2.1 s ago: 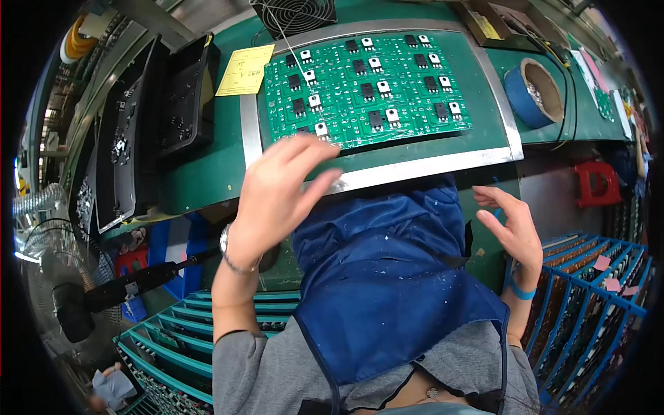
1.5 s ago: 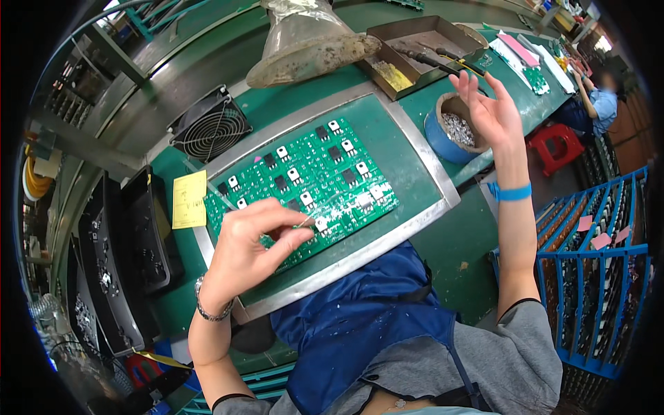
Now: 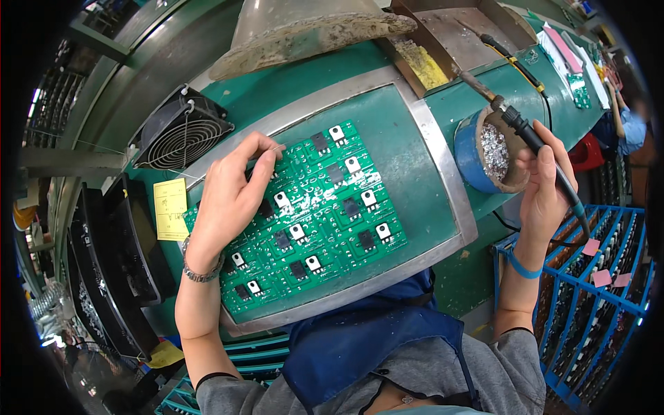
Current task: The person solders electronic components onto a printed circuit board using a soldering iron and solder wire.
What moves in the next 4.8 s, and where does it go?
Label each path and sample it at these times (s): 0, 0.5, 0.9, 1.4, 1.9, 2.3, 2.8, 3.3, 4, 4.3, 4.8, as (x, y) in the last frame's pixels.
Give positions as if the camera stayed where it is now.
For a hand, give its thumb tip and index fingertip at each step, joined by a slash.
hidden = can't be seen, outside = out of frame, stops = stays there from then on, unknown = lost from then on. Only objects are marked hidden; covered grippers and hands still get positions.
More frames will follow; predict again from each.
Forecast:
soldering iron: (519, 124) (485, 77) (478, 108) (526, 198) (527, 210) (493, 200) (476, 193) (472, 197) (466, 196) (469, 194) (438, 214)
solder wire: (223, 169) (233, 178) (240, 179) (251, 167) (254, 177) (253, 180) (233, 165) (230, 164) (222, 169) (217, 164) (160, 207)
left hand: (273, 155)/(273, 154) (289, 164)/(288, 164) (289, 164)/(289, 163) (283, 166)/(288, 157) (294, 178)/(300, 169) (296, 175)/(299, 166) (342, 160)/(334, 145) (346, 160)/(336, 151) (338, 160)/(328, 153) (275, 136)/(287, 151) (185, 189)/(199, 183)
right hand: (543, 146)/(536, 124) (493, 72)/(484, 64) (474, 111)/(464, 93) (540, 223)/(542, 195) (552, 237)/(544, 205) (519, 224)/(511, 192) (502, 216)/(492, 187) (497, 217)/(487, 188) (491, 217)/(483, 188) (494, 226)/(482, 192) (403, 272)/(427, 226)

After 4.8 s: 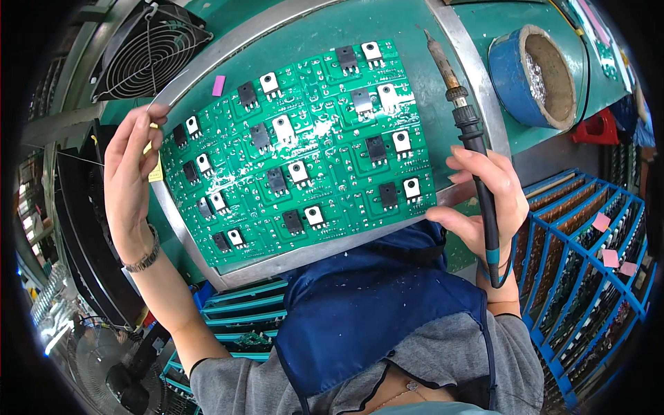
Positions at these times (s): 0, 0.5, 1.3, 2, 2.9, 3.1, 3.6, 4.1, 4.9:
soldering iron: (472, 135) (455, 143) (522, 159) (496, 160) (495, 158) (494, 158) (493, 158) (507, 158) (527, 184)
solder wire: (130, 150) (127, 183) (219, 98) (246, 95) (256, 89) (256, 73) (274, 67) (287, 45) (275, 48)
left hand: (147, 117)/(165, 110) (142, 156)/(152, 148) (331, 106)/(338, 92) (347, 121)/(354, 103) (356, 122)/(364, 106) (352, 106)/(356, 92) (354, 78)/(353, 72) (361, 80)/(362, 72) (363, 76)/(360, 69)
right hand: (423, 210)/(458, 149) (408, 224)/(439, 164) (535, 194)/(545, 160) (509, 176)/(512, 155) (504, 177)/(505, 154) (504, 178)/(506, 156) (502, 181)/(505, 156) (507, 177)/(511, 153) (528, 195)/(533, 178)

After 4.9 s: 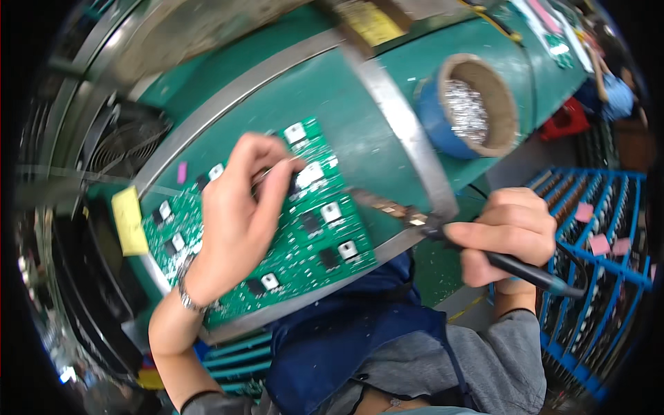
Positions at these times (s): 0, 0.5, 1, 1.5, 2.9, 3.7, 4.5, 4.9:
green circuit board panel: (259, 221) (259, 221) (259, 221) (259, 221) (259, 221) (200, 270) (193, 290) (242, 228)
soldering iron: (448, 231) (441, 253) (452, 249) (522, 174) (389, 214) (356, 311) (347, 330) (393, 205)
solder wire: (187, 192) (193, 255) (196, 264) (160, 290) (94, 313) stops
left hand: (284, 163)/(282, 155) (294, 242)/(294, 228) (279, 246)/(281, 236) (223, 284)/(216, 277) (323, 302)/(305, 268) (297, 346)/(258, 336) (300, 359)/(252, 349) (179, 279)/(151, 249)
right hand: (453, 241)/(452, 225) (459, 268)/(457, 245) (475, 284)/(477, 241) (544, 183)/(542, 166) (367, 255)/(385, 212) (316, 382)/(361, 331) (315, 388)/(349, 353) (364, 259)/(394, 200)

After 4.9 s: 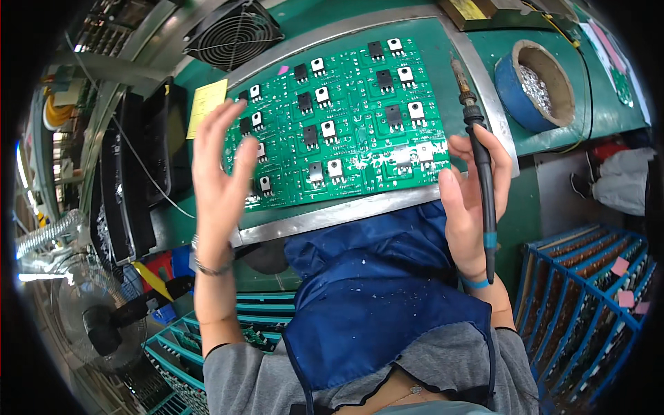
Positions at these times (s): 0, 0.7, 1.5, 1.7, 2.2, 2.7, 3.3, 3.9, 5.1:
green circuit board panel: (334, 119) (336, 123) (344, 141) (340, 141) (352, 123) (356, 115) stops
soldering iron: (476, 130) (478, 101) (453, 38) (441, 48) (424, 44) (464, 95) (480, 188) (480, 205) (434, 227)
solder wire: (140, 161) (140, 161) (205, 150) (221, 148) (207, 96) (250, 182) (243, 141) (245, 140) (270, 172)
left hand: (253, 141)/(240, 106) (241, 111)/(240, 110) (261, 186)/(267, 197) (272, 194)/(278, 201) (297, 189)/(304, 190) (304, 230)/(301, 214) (279, 185)/(295, 173) (283, 171)/(292, 163) (333, 203)/(336, 188)
right hand: (440, 176)/(477, 127) (448, 154)/(469, 108) (449, 73)/(443, 36) (442, 83)/(432, 50) (413, 84)/(421, 44) (451, 131)/(463, 100) (501, 220)/(502, 173) (502, 238)/(509, 195) (439, 236)/(450, 212)

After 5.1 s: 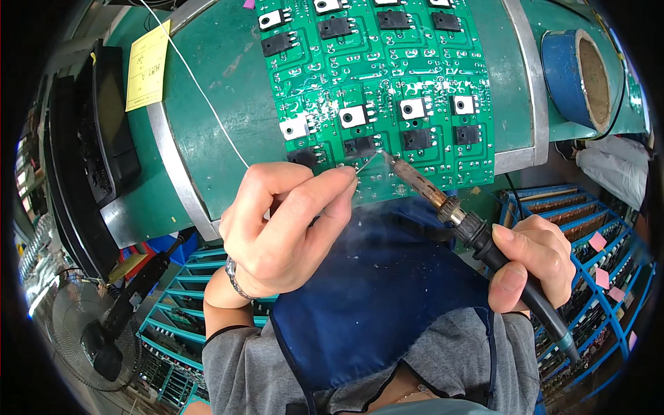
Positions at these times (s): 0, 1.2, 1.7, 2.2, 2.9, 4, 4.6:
soldering iron: (486, 247) (488, 238) (506, 221) (503, 208) (506, 214) (481, 209) (510, 204)
solder wire: (239, 154) (239, 142) (238, 140) (245, 135) (230, 122) (239, 120) (217, 135)
left hand: (335, 185)/(345, 173) (331, 180)/(334, 164) (336, 174)/(344, 155) (344, 168)/(351, 151) (320, 160)/(322, 140) (333, 148)/(344, 126) (331, 139)/(337, 111)
right hand: (495, 267)/(504, 227) (509, 263)/(515, 221) (546, 251)/(531, 207) (528, 227)/(524, 189) (534, 244)/(533, 195) (502, 240)/(508, 196) (553, 238)/(529, 190)

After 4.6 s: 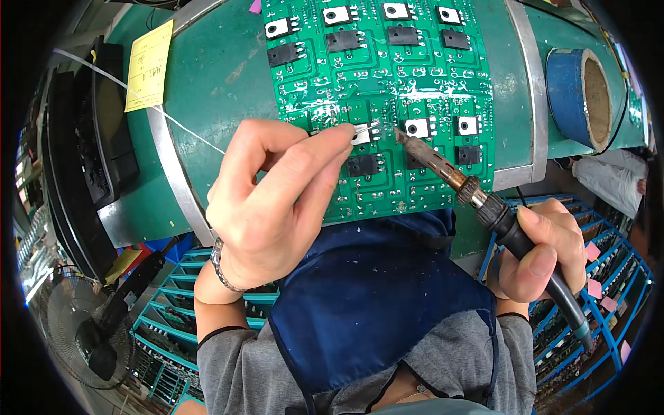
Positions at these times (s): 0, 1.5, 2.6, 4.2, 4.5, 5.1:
soldering iron: (504, 226) (530, 224) (531, 215) (529, 210) (530, 204) (542, 224)
solder wire: (218, 149) (219, 161) (277, 158) (278, 152) (280, 150) (278, 171)
left hand: (331, 155)/(339, 130) (330, 176)/(342, 152) (386, 166)/(404, 152) (390, 155)/(408, 132) (393, 148)/(412, 126) (381, 180)/(407, 156)
right hand: (543, 262)/(524, 213) (566, 266)/(547, 212) (557, 235)/(553, 205) (559, 233)/(548, 197) (562, 230)/(545, 197) (572, 249)/(556, 218)

